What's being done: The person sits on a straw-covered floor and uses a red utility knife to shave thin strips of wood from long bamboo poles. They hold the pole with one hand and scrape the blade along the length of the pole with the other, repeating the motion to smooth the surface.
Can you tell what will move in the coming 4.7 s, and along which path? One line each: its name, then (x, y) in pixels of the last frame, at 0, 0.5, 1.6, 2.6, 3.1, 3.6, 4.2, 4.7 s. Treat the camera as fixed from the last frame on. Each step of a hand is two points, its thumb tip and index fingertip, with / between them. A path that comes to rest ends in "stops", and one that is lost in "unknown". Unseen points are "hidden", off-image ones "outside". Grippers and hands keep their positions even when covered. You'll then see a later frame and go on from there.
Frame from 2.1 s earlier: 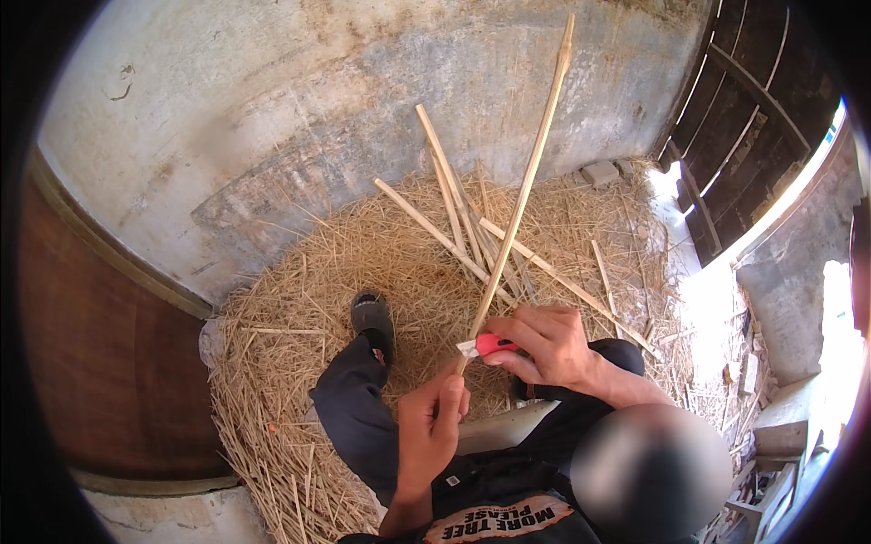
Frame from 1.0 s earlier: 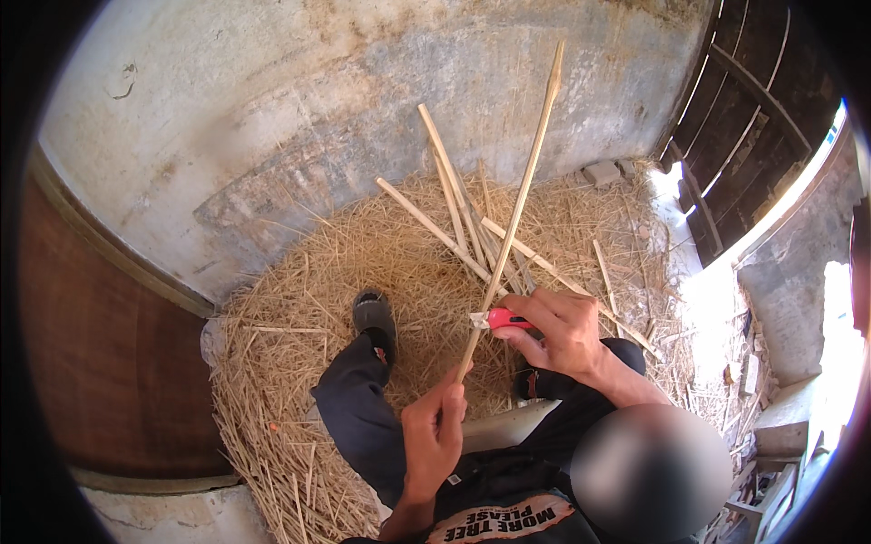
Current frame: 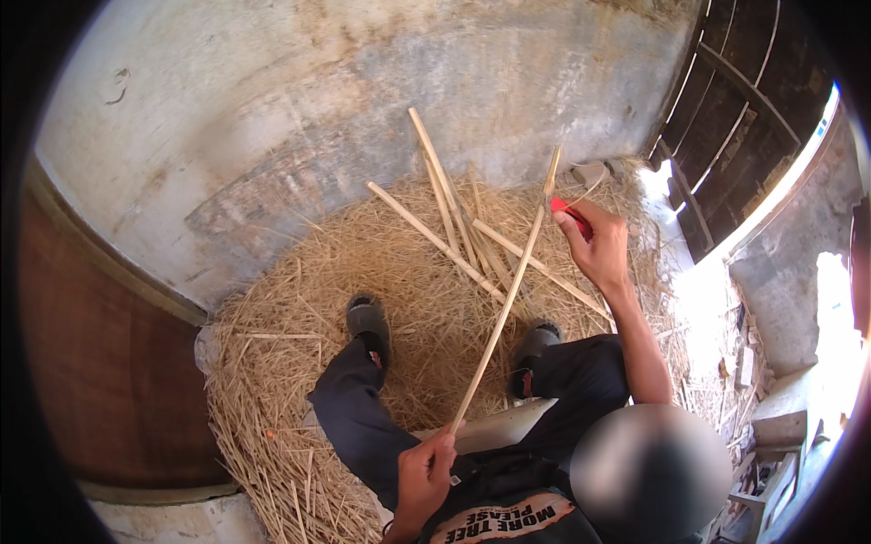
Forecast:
long flat bamboo strip: (509, 302) (461, 325) (508, 270) (488, 239) (487, 241) (489, 275) (484, 315) (475, 307)
red utility knife: (570, 216) (594, 216) (551, 275) (488, 351) (492, 345) (522, 292) (546, 219) (574, 227)
left hand: (447, 437)/(459, 430) (408, 447)/(429, 444) (445, 403)/(466, 418) (447, 384)/(455, 405) (446, 390)/(454, 415) (444, 417)/(450, 439) (444, 444)/(450, 466) (433, 433)/(439, 456)
right hand: (555, 214)/(563, 207) (589, 218)/(597, 218) (500, 298)/(497, 278) (480, 365)/(485, 334) (483, 358)/(492, 332) (509, 304)/(517, 280) (534, 222)/(541, 209) (587, 192)/(559, 207)

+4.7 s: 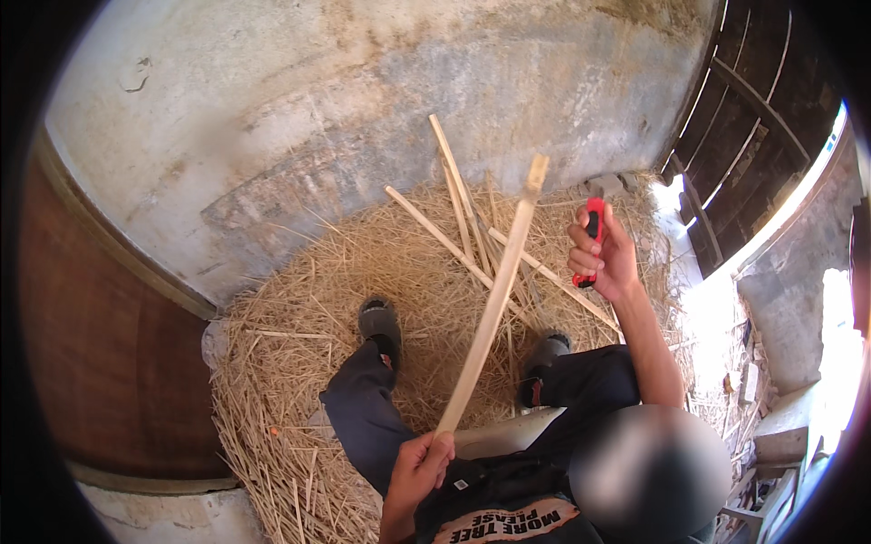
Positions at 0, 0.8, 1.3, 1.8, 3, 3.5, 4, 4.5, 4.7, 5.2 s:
long flat bamboo strip: (493, 313) (516, 308) (491, 287) (502, 255) (501, 245) (498, 246) (516, 277) (521, 309) stops
red utility knife: (592, 238) (593, 220) (584, 218) (503, 361) (501, 360) (500, 360) (547, 295) (585, 234) (587, 226) (586, 226)
left hand: (446, 435)/(450, 458) (460, 420)/(458, 436) (452, 414)/(450, 417) (464, 396)/(461, 400) (470, 387)/(463, 398) (467, 392)/(461, 405) (473, 412)/(466, 426) (472, 436)/(460, 450) (472, 440)/(461, 451) (468, 444)/(467, 457)
right hand: (606, 204)/(579, 218) (569, 220)/(567, 216) (573, 232)/(578, 212) (494, 375)/(499, 344) (494, 371)/(502, 344) (494, 368)/(503, 346) (531, 308)/(543, 284) (566, 241)/(575, 227) (573, 228)/(581, 216) (572, 226)/(581, 214)

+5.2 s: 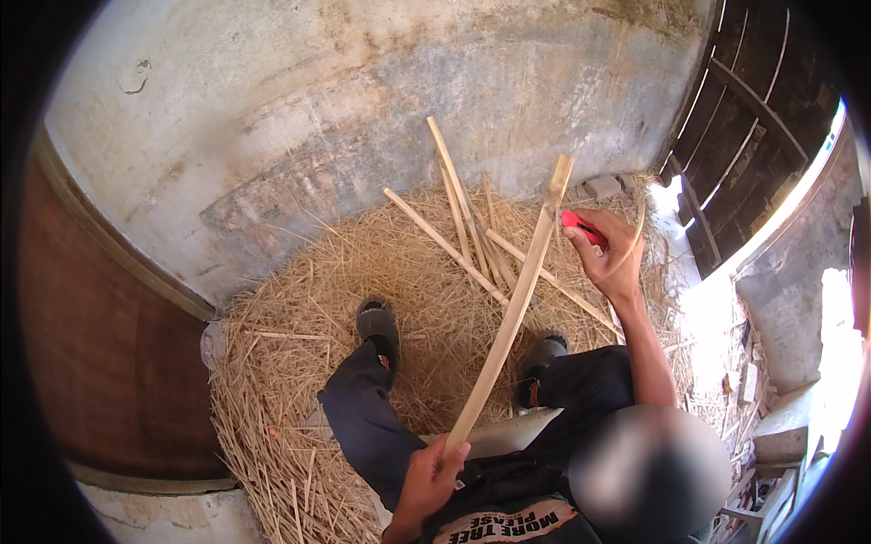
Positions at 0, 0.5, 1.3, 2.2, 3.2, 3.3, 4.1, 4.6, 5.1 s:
long flat bamboo strip: (514, 313) (477, 320) (514, 312) (490, 296) (492, 247) (492, 247) (497, 260) (520, 312) (477, 311)
red utility knife: (581, 227) (616, 221) (600, 223) (570, 251) (485, 365) (485, 364) (502, 340) (582, 240) (609, 219)
left hand: (464, 444)/(463, 457) (445, 430)/(443, 434) (467, 424)/(461, 427) (444, 421)/(447, 440) (461, 377)/(461, 384) (461, 376)/(461, 382) (464, 391)/(459, 406) (462, 437)/(457, 447) (436, 424)/(425, 435)
right hand: (568, 227)/(577, 215) (597, 217)/(603, 205) (569, 217)/(574, 215) (561, 257)/(566, 259) (483, 378)/(482, 349) (483, 377)/(483, 348) (501, 343)/(506, 322) (570, 239)/(575, 228) (596, 215)/(596, 208)

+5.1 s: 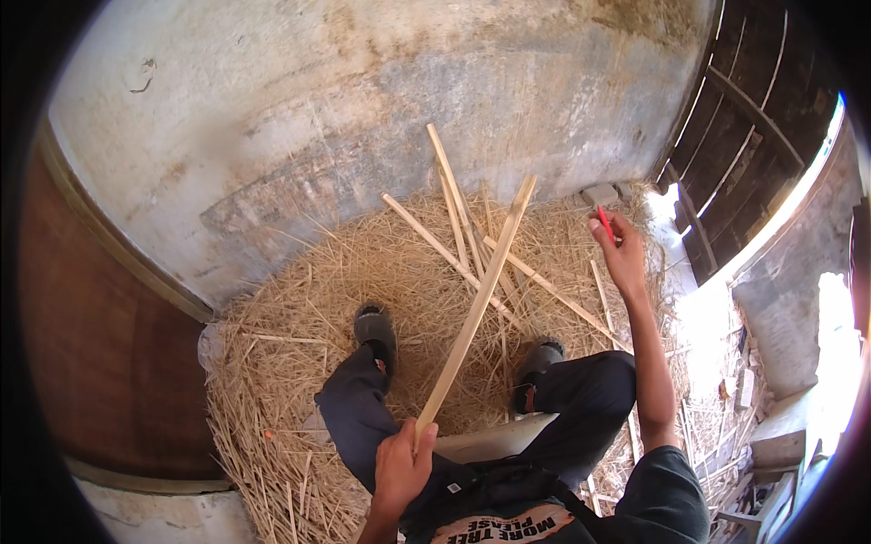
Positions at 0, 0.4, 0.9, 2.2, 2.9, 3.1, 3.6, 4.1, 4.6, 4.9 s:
long flat bamboo strip: (475, 316) (515, 313) (517, 266) (502, 258) (503, 271) (507, 277) (512, 317) (510, 328) (393, 285) (399, 259)
red utility knife: (606, 226) (575, 282) (518, 346) (489, 367) (508, 346) (520, 338) (572, 257) (583, 221) (590, 234) (582, 269)
left hand: (433, 426)/(422, 438) (461, 408)/(444, 419) (466, 382)/(453, 401) (470, 377)/(461, 385) (462, 396)/(451, 414) (462, 403)/(450, 422) (458, 436)/(446, 452) (453, 447)/(453, 461) (366, 406)/(373, 420) (364, 390)/(372, 394)
right hand: (593, 222)/(593, 215) (538, 285)/(540, 267) (502, 362)/(511, 334) (484, 378)/(489, 350) (497, 357)/(507, 332) (505, 345)/(515, 322) (557, 256)/(563, 243) (570, 214)/(577, 209) (580, 240)/(576, 231) (566, 273)/(560, 257)

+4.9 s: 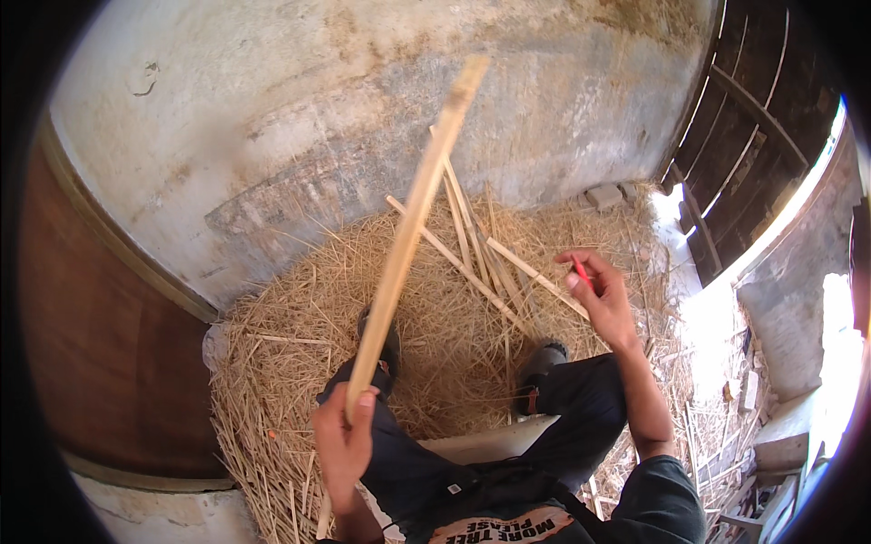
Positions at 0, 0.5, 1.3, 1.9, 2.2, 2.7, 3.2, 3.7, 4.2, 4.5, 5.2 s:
long flat bamboo strip: (399, 262) (521, 302) (512, 275) (505, 275) (510, 285) (504, 300) (500, 304) (490, 318) (503, 329) (503, 329) (513, 331)
red utility knife: (581, 272) (573, 296) (498, 372) (494, 369) (504, 364) (520, 341) (525, 324) (535, 289) (574, 227) (574, 227) (590, 225)
left hand: (364, 391)/(372, 396) (470, 399)/(455, 391) (473, 390)/(457, 375) (465, 382)/(459, 379) (469, 386)/(462, 386) (465, 400)/(458, 401) (463, 406)/(455, 409) (455, 415)/(449, 417) (459, 434)/(453, 436) (457, 436)/(453, 438) (453, 438)/(459, 448)
right hand: (566, 275)/(559, 259) (526, 308)/(523, 298) (491, 385)/(494, 353) (491, 380)/(494, 349) (498, 373)/(504, 344) (510, 351)/(517, 322) (518, 336)/(521, 307) (524, 299)/(530, 275) (561, 230)/(568, 216) (561, 229)/(568, 215) (578, 221)/(581, 213)

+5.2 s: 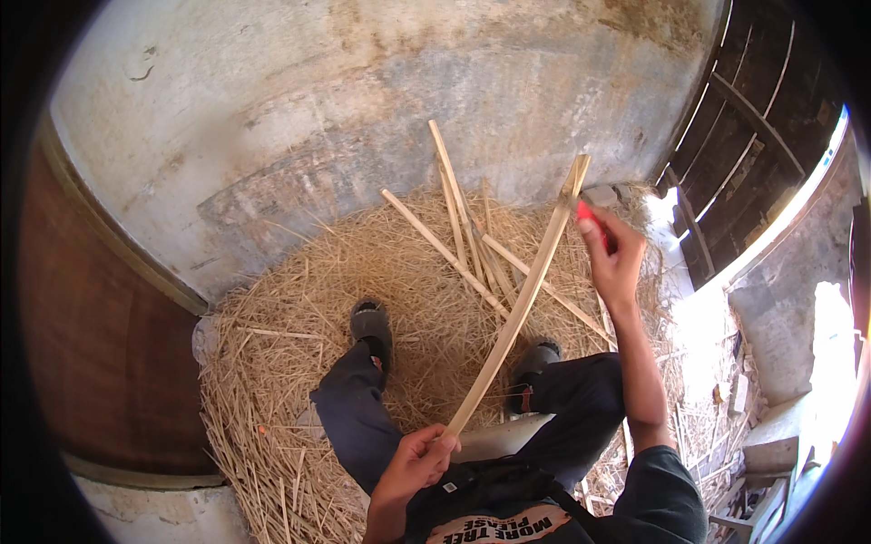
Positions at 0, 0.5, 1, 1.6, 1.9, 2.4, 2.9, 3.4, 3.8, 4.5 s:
long flat bamboo strip: (512, 329) (472, 321) (499, 325) (501, 328) (479, 327) (478, 287) (485, 257) stops
red utility knife: (592, 224) (586, 229) (593, 233) (596, 225) (598, 230) (554, 277) (571, 262) (509, 343) (492, 356) (492, 350)
left hand: (451, 437)/(457, 447) (437, 416)/(434, 417) (453, 424)/(448, 424) (450, 428)/(450, 429) (442, 422)/(441, 426) (435, 397)/(448, 409) (439, 389)/(449, 397) (458, 376)/(451, 373) (469, 371)/(459, 367) (465, 376)/(456, 376)
right hand: (581, 221)/(584, 213) (555, 236)/(560, 209) (556, 230)/(561, 221) (565, 229)/(564, 227) (578, 229)/(573, 231) (549, 293)/(558, 297) (555, 276)/(576, 258) (497, 358)/(503, 326) (485, 369)/(488, 337) (486, 362)/(494, 337)

